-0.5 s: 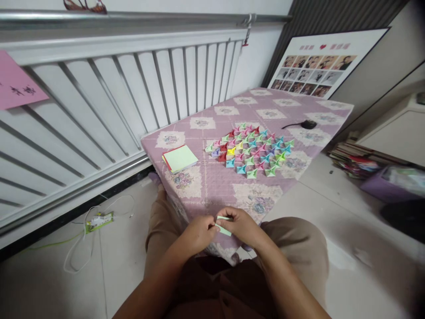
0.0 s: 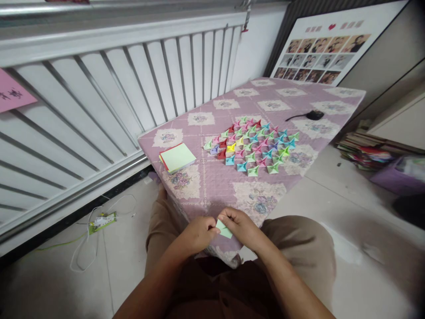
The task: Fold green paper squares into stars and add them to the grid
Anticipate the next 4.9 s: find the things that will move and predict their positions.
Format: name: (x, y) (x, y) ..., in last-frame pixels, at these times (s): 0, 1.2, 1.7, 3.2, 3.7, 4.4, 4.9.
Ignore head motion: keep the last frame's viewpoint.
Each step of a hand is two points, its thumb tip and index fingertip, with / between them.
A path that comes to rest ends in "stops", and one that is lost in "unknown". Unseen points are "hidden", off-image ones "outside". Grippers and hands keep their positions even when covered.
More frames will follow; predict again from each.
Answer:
light green folded paper: (223, 229) (230, 203) (229, 205) (230, 214) stops
left hand: (217, 230)/(215, 235) (228, 210)/(228, 214) (230, 212)/(229, 215) (225, 218)/(227, 215) stops
right hand: (219, 216)/(222, 225) (238, 205)/(242, 214) (239, 203)/(240, 206) (234, 225)/(231, 216) (234, 224)/(232, 216) (236, 219)/(232, 214) (235, 216)/(232, 215)

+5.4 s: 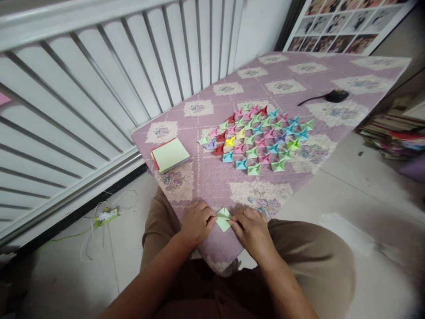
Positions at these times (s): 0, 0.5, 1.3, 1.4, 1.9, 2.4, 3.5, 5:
left hand: (215, 216)/(215, 218) (215, 214)/(213, 217) (217, 213)/(213, 216) (218, 213)/(213, 216) (216, 214)/(213, 212) (221, 221)/(224, 219) (210, 222)/(216, 219) (219, 224)/(214, 217)
right hand: (230, 219)/(231, 221) (229, 215)/(235, 220) (229, 213)/(235, 220) (229, 213)/(235, 220) (229, 214)/(235, 219) (229, 214)/(234, 218) (234, 231)/(230, 220) (230, 224)/(233, 224)

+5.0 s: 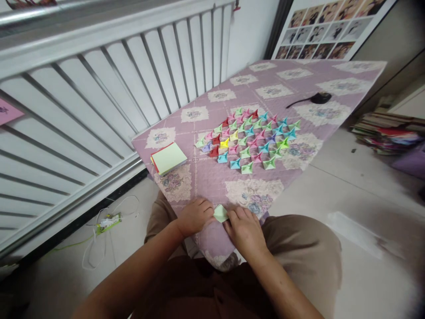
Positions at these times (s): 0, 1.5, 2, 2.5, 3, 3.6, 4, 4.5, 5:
left hand: (216, 220)/(211, 214) (215, 211)/(214, 211) (217, 211)/(216, 212) (215, 212)/(215, 214) (215, 217)/(215, 218) (213, 221)/(218, 215) (213, 216)/(216, 213) (212, 214)/(211, 214) (219, 224)/(224, 216)
right hand: (226, 219)/(229, 219) (227, 211)/(229, 216) (229, 211)/(228, 213) (230, 214)/(230, 219) (231, 218)/(226, 219) stops

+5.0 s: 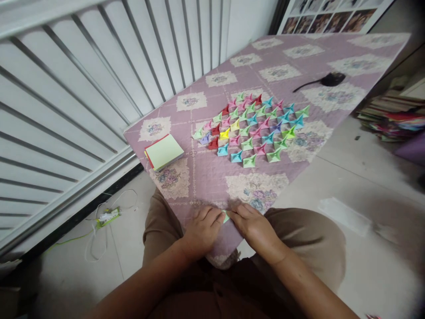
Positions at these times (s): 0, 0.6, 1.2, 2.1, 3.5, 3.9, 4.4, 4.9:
left hand: (220, 223)/(225, 214) (220, 225)/(225, 216) (219, 226)/(224, 217) (214, 228)/(221, 217) (216, 230)/(225, 219) (213, 229)/(223, 218) (217, 212)/(218, 211) (216, 216)/(216, 213)
right hand: (232, 218)/(225, 213) (233, 218)/(225, 213) (228, 223)/(221, 212) (230, 232)/(226, 216) (233, 208)/(238, 209) (229, 211)/(230, 211) (228, 211)/(230, 212) (228, 215)/(229, 214)

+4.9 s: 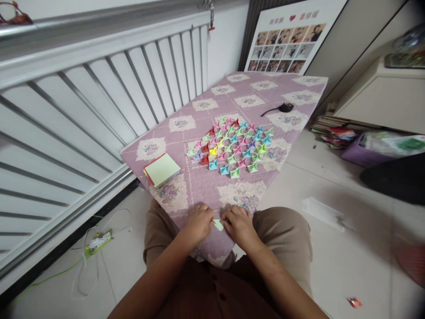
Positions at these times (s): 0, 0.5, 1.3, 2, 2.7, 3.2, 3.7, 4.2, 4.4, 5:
left hand: (214, 222)/(213, 220) (212, 222)/(214, 223) (215, 229)/(214, 228) (214, 236)/(212, 232) (213, 232)/(213, 221) (214, 231)/(216, 216) (217, 230)/(212, 231) (218, 223)/(217, 222) (217, 224)/(214, 227) (217, 226)/(215, 233)
right hand: (223, 220)/(224, 219) (224, 222)/(224, 223) (216, 221)/(219, 228) (216, 225)/(220, 227) (218, 224)/(219, 230) (219, 233)/(217, 235) (222, 227)/(226, 235) (219, 220)/(226, 220) (217, 220)/(219, 213) (218, 212)/(221, 224)

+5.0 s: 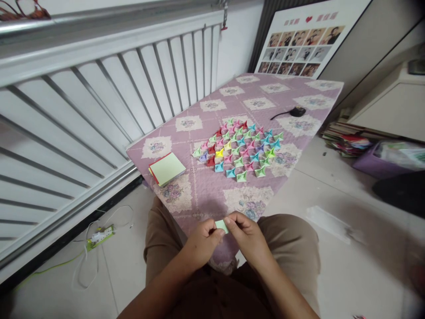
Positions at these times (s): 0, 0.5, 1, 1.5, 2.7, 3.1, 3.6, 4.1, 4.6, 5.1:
left hand: (222, 231)/(220, 239) (221, 229)/(220, 235) (219, 228)/(220, 233) (218, 227)/(218, 232) (217, 219)/(217, 223) (214, 223)/(215, 225) (213, 229)/(214, 228) stops
right hand: (225, 217)/(227, 229) (222, 215)/(225, 226) (222, 215)/(225, 225) (217, 220)/(218, 227) (221, 232)/(215, 226) (220, 230)/(216, 226) (220, 229)/(216, 226) (219, 229)/(216, 226) (216, 227)/(215, 228) (221, 226)/(222, 228)

